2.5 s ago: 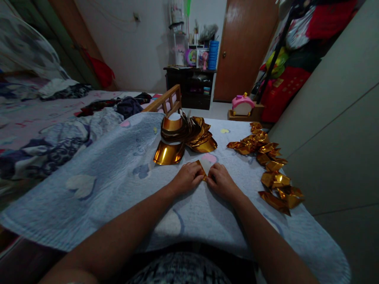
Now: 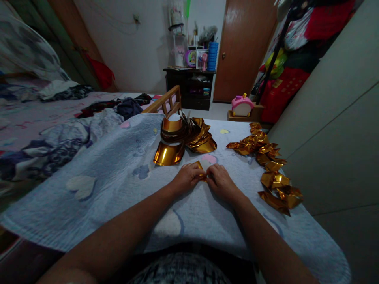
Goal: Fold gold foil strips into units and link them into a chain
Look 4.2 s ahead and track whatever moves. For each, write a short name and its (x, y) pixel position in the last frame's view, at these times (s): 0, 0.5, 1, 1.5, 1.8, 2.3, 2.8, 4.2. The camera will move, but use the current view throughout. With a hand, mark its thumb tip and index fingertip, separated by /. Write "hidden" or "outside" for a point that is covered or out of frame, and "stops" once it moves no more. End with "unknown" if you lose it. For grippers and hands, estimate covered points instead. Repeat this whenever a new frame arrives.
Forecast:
left hand: (203, 177)/(206, 177) (202, 178)/(206, 178) (203, 179)/(206, 179) (204, 179)/(206, 179) (203, 179)/(205, 180) (205, 180)/(206, 178) (202, 178)/(203, 173) (198, 173)/(203, 160)
right hand: (209, 178)/(207, 177) (204, 177)/(206, 175) (203, 178)/(205, 173) (206, 179)/(203, 172) (208, 180)/(202, 172) (209, 181)/(203, 171) (210, 181)/(203, 168) (211, 178)/(211, 171)

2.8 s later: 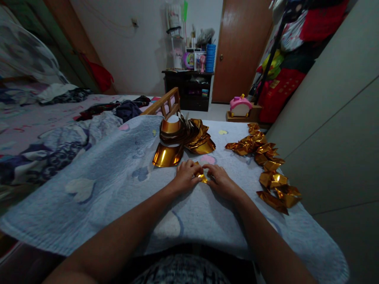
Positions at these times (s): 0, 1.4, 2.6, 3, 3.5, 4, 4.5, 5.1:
gold foil piece with white backing: (203, 177) (201, 174) (203, 168) (207, 173) (206, 172) (204, 176) (202, 177) (201, 173)
left hand: (201, 179)/(202, 174) (197, 173)/(201, 161) (196, 174)/(202, 170) (206, 181)/(210, 183) (205, 182)/(209, 183) (201, 182)/(204, 183) (198, 182)/(200, 184) (196, 182)/(197, 182)
right hand: (209, 181)/(202, 169) (210, 178)/(210, 171) (214, 171)/(210, 169) (212, 175)/(208, 173) (209, 176)/(205, 179) (206, 181)/(202, 180) stops

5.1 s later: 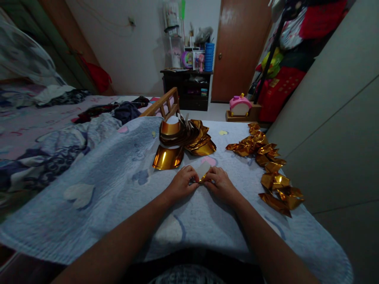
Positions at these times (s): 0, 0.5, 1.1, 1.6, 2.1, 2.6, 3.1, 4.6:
right hand: (205, 183)/(202, 182) (204, 183)/(204, 183) (204, 180)/(203, 183) (204, 181)/(205, 183) (205, 180)/(206, 183) (205, 179)/(206, 182) (205, 179)/(205, 182) (207, 179)/(201, 164)

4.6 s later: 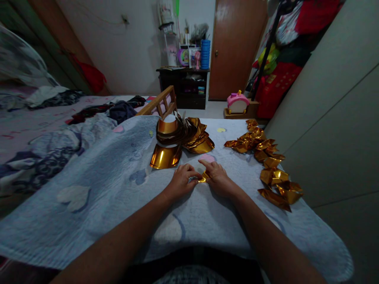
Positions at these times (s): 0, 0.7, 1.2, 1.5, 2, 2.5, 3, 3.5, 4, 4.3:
right hand: (206, 177)/(199, 162) (214, 172)/(208, 168) (214, 174)/(207, 171) (216, 173)/(211, 169) (214, 171)/(206, 164) (214, 174)/(209, 176) (211, 177)/(208, 178) (211, 178)/(207, 178) (207, 178)/(205, 179) (204, 178)/(203, 180)

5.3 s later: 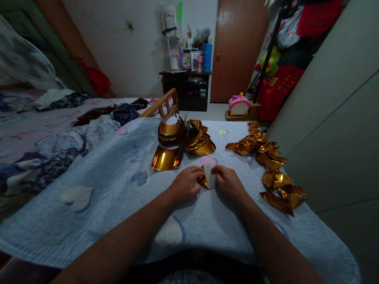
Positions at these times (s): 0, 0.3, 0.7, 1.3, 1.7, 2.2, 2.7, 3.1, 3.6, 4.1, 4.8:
left hand: (198, 184)/(208, 179) (202, 179)/(206, 178) (199, 178)/(204, 176) (200, 181)/(206, 178) (200, 183)/(205, 178) (199, 184)/(205, 179) (198, 186)/(205, 178) (199, 185)/(205, 179) (199, 187)/(200, 182) (200, 188)/(199, 188) (201, 190)/(200, 187)
right hand: (217, 175)/(210, 175) (218, 178)/(209, 175) (214, 181)/(206, 178) (207, 188)/(201, 190) (202, 190)/(199, 194) (201, 187)/(200, 189) (202, 184)/(202, 186) stops

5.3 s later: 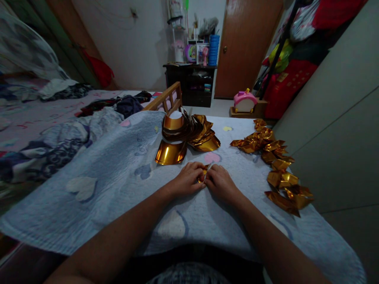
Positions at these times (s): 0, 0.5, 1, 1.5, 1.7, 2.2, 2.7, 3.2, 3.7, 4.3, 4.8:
gold foil piece with white backing: (204, 175) (204, 175) (208, 175) (209, 179) (209, 176) (210, 175) (210, 175) (212, 175) (209, 173) stops
left hand: (204, 186)/(203, 182) (204, 186)/(203, 182) (204, 186)/(203, 182) (201, 185)/(204, 184) (200, 182)/(203, 180) (199, 179)/(204, 178) (200, 179)/(204, 181) (205, 185)/(204, 181) (202, 176)/(205, 176) (204, 181)/(207, 180) (206, 187)/(205, 185)
right hand: (205, 179)/(205, 181) (205, 180)/(206, 176) (213, 180)/(212, 167) (214, 169)/(212, 171) (218, 172)/(215, 173) (222, 174)/(217, 171) (221, 175)/(215, 175) (224, 172)/(215, 171) (218, 176)/(212, 175) (217, 181)/(210, 181) (216, 182)/(211, 180)

